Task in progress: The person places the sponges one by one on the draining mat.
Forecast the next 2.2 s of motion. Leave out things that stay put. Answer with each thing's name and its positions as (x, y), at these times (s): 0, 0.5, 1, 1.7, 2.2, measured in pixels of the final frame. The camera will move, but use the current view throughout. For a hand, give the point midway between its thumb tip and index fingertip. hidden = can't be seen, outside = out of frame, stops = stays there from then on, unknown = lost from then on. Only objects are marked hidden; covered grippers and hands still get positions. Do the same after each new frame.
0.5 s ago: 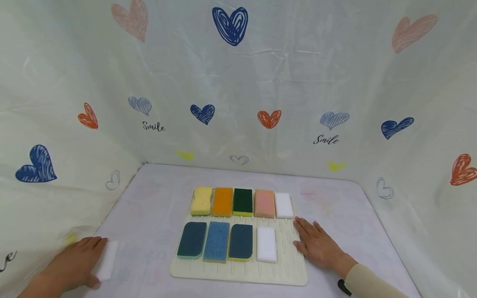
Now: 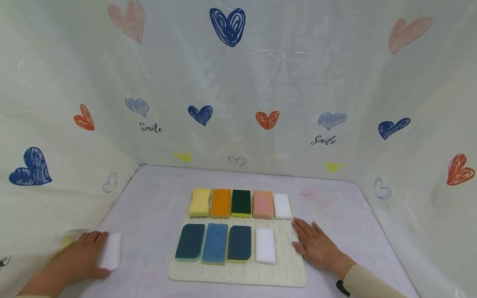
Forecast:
white rectangular sponge: (126, 238) (145, 215) (172, 202) (233, 203) (288, 232)

